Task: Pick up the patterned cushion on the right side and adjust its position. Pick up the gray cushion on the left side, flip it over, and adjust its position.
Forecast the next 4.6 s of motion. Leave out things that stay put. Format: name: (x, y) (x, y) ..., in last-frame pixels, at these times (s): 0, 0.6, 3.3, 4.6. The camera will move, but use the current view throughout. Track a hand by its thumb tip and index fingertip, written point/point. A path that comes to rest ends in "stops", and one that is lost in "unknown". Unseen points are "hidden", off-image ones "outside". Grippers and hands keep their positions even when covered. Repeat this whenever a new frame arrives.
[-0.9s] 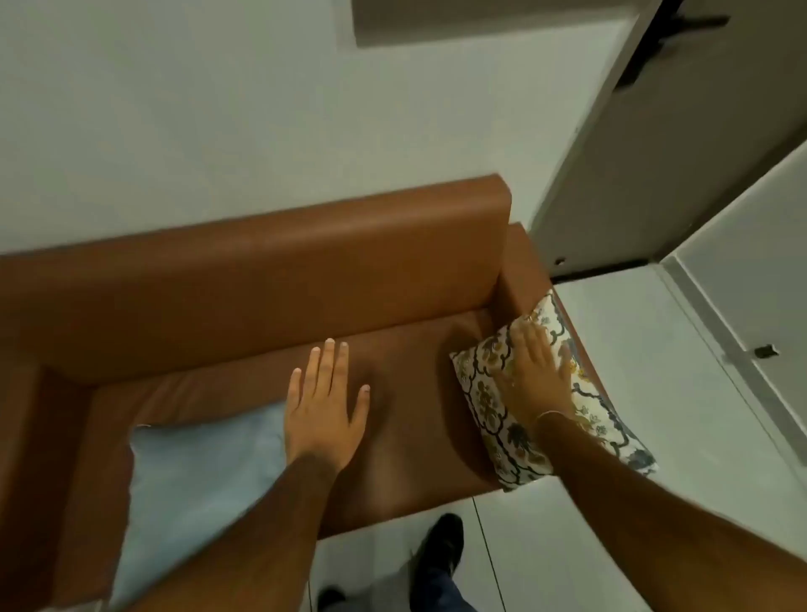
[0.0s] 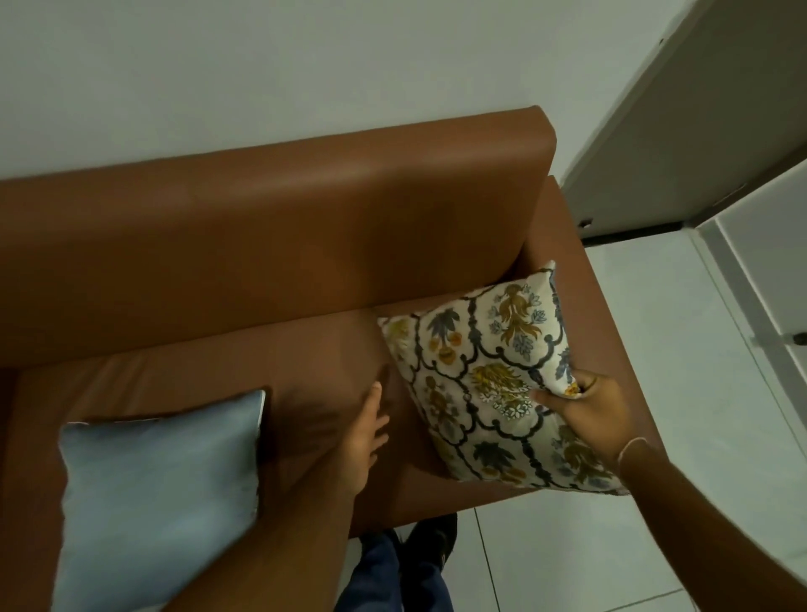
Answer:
floral patterned cushion: (494, 385) (392, 295) (323, 303) (323, 303)
gray cushion with floral reverse: (158, 505) (158, 505) (184, 457) (143, 337)
left hand: (379, 378)/(379, 397) (334, 299)/(321, 301) outside (5, 351)/outside
right hand: (531, 397)/(536, 387) (453, 328)/(468, 294) (226, 442)/(221, 423) (150, 330)/(184, 307)

